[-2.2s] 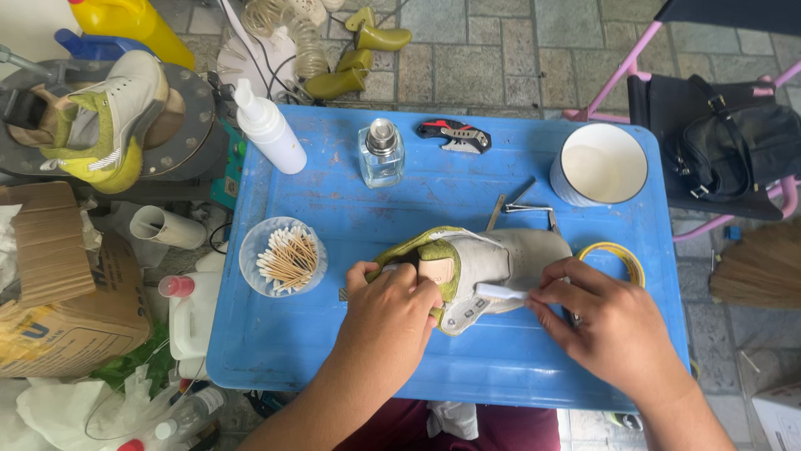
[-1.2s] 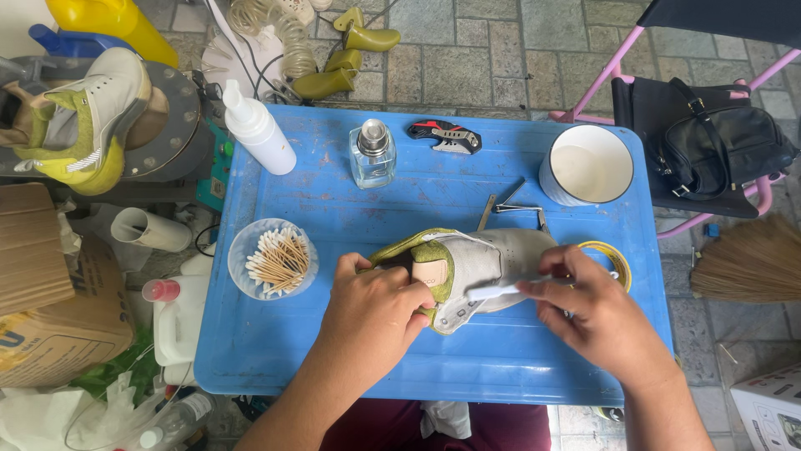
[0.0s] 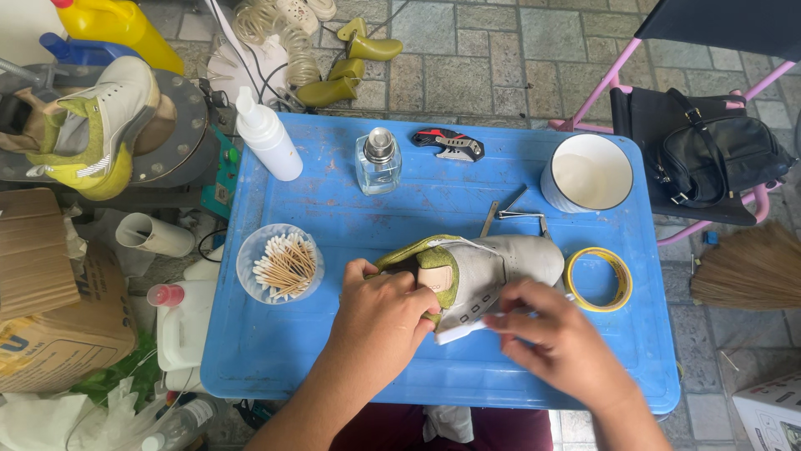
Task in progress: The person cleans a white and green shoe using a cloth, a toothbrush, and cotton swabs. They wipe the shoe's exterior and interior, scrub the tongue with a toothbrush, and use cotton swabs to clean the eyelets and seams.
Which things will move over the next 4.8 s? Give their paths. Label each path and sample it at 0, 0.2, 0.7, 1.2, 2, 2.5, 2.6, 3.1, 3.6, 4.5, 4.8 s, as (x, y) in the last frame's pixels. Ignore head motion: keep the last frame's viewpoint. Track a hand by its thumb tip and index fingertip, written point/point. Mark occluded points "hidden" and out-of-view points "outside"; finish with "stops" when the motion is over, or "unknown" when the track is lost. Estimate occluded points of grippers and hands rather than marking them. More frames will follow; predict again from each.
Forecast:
white toothbrush: (486, 323) (526, 294) (488, 317) (537, 277) (492, 310) (520, 289) (492, 305) (616, 257) (614, 265) (621, 288) (621, 288)
left hand: (432, 323)/(426, 320) (434, 325)/(431, 321) (431, 323)/(424, 321) (433, 321)/(429, 319) (432, 319)/(431, 311) (433, 320)/(432, 310) (435, 319)/(433, 307) (435, 321)/(436, 305) (437, 321)/(434, 307) (430, 324)/(457, 285) (431, 325)/(458, 286)
right hand: (509, 346)/(498, 322) (533, 318)/(523, 296) (511, 337)/(499, 316) (546, 300)/(537, 280) (511, 335)/(502, 312) (524, 314)/(515, 290) (509, 330)/(502, 309) (615, 277)/(626, 259) (613, 280)/(621, 269) (444, 411)/(447, 382) (463, 434)/(468, 426)

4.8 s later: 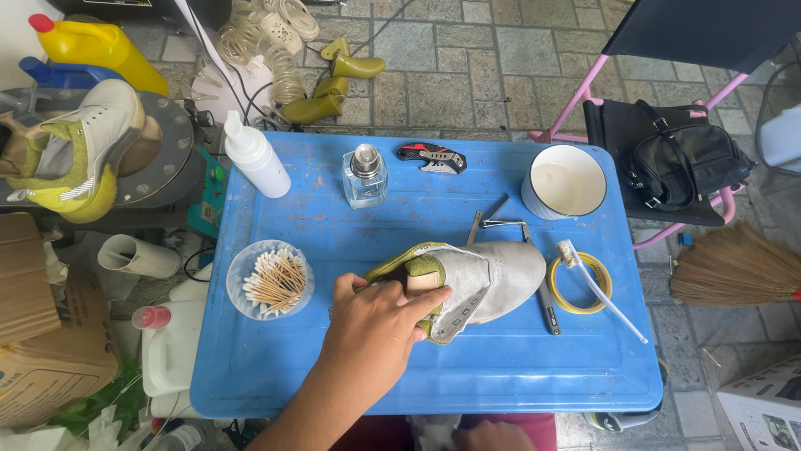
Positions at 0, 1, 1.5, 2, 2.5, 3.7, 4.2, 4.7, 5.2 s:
white cloth: (436, 432) (487, 320) (482, 327) (496, 349) (505, 325) (517, 367) (519, 352) (530, 338) (485, 391)
left hand: (423, 333)/(447, 293) (424, 331)/(447, 292) (425, 327)/(446, 291) (419, 314)/(446, 288) (425, 329)/(446, 287) stops
right hand: (458, 442)/(463, 434) (478, 335)/(480, 289) (471, 322)/(472, 290) (431, 350)/(445, 310) (473, 323)/(470, 288) (454, 374)/(471, 357) (518, 318)/(527, 309) (465, 314)/(474, 291) (452, 379)/(453, 340)

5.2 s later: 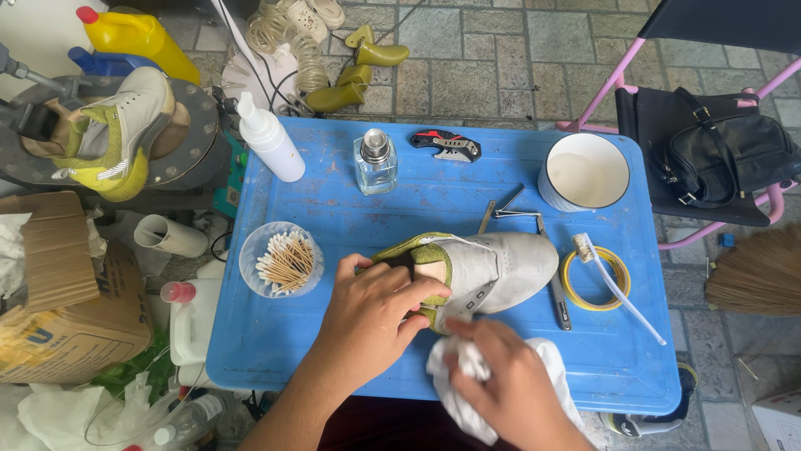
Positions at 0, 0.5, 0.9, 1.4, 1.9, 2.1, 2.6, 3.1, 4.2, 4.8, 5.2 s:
white toothbrush: (617, 289) (617, 289) (617, 289) (617, 289) (617, 289) (617, 289) (617, 289) (615, 289) (609, 165) (595, 172) (594, 174)
white cloth: (488, 382) (498, 368) (499, 365) (546, 344) (464, 359) (512, 340) (479, 373) (465, 425) (431, 425) stops
left hand: (427, 322)/(442, 294) (432, 303)/(436, 260) (426, 306)/(432, 257) (433, 293)/(423, 264) (423, 299)/(414, 265) (432, 323)/(424, 304) (464, 398)/(465, 352) (456, 431)/(455, 418) (465, 293)/(447, 241) (451, 307)/(446, 250) (447, 299)/(444, 241)
right hand: (453, 368)/(456, 329) (507, 369)/(510, 345) (509, 399)/(501, 343) (552, 345)/(567, 316) (484, 372)/(477, 349) (527, 353)/(537, 331) (476, 405)/(498, 350) (623, 306)/(642, 303) (621, 175)/(626, 176) (616, 175)/(619, 183) (615, 185)/(618, 182)

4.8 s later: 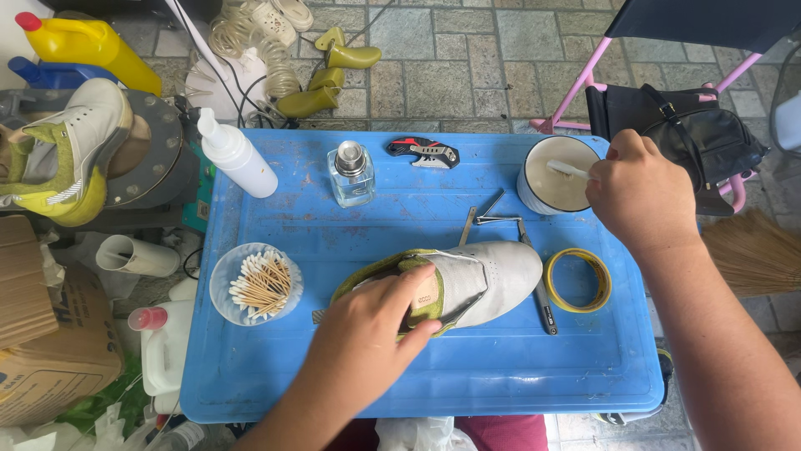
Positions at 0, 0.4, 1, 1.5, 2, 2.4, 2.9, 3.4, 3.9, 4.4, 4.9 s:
white toothbrush: (578, 173) (578, 177) (514, 272) (464, 302) (474, 286) (457, 302) (456, 301) (472, 271) (456, 279) (445, 288) (457, 272)
left hand: (436, 329)/(428, 269) (431, 321)/(426, 260) (416, 318)/(417, 258) (403, 290)/(423, 254) (404, 273)/(423, 257) (402, 275)/(419, 261) (402, 277)/(421, 263) (399, 288)/(423, 258) (411, 329)/(426, 260) (417, 324)/(421, 244) (415, 323)/(415, 249)
right hand: (600, 177)/(604, 185) (599, 189)/(603, 186) (515, 284)/(521, 269) (477, 307)/(478, 295) (479, 300)/(478, 286) (474, 309)/(473, 296) (473, 308)/(477, 299) (481, 281)/(473, 265) (466, 294)/(463, 275) (466, 297)/(464, 283) (477, 287)/(471, 270)

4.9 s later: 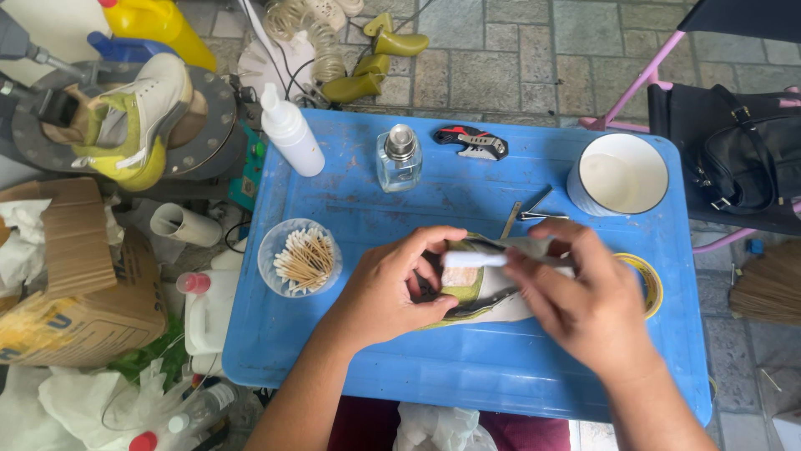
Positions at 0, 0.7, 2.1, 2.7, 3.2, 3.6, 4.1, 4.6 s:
white toothbrush: (501, 261) (514, 267) (500, 277) (496, 287) (497, 282) (504, 272) (498, 280) (497, 285)
left hand: (454, 307)/(460, 235) (455, 303)/(463, 233) (446, 301)/(462, 248) (445, 301)/(461, 246) (444, 305)/(464, 249) (444, 307)/(463, 252) (442, 306)/(461, 251) (440, 302)/(462, 244)
right hand: (518, 277)/(515, 260) (520, 279)/(523, 266) (512, 282)/(514, 269) stops

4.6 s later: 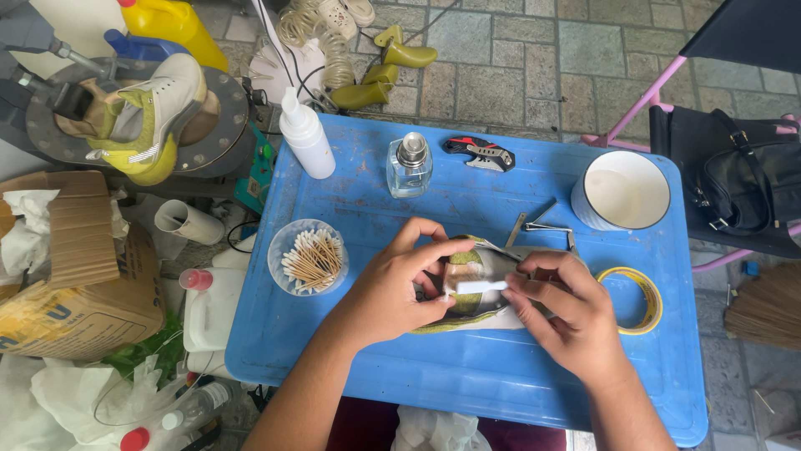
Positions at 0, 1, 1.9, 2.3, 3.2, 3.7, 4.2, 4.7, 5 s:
white toothbrush: (503, 286) (510, 264) (523, 269) (513, 271) (511, 286) (516, 267) (496, 291) (525, 260) (522, 272)
left hand: (447, 301)/(471, 244) (449, 301)/(461, 223) (445, 299)/(454, 214) (447, 299)/(457, 221) (453, 302)/(445, 238) (454, 302)/(441, 243) stops
right hand: (515, 290)/(518, 274) (517, 282)/(521, 266) (521, 287)/(525, 275) (518, 285)/(523, 274) (514, 294)/(516, 282) (520, 284)/(522, 272) (516, 302)/(516, 289) (527, 278)/(532, 267) (525, 288)/(528, 274)

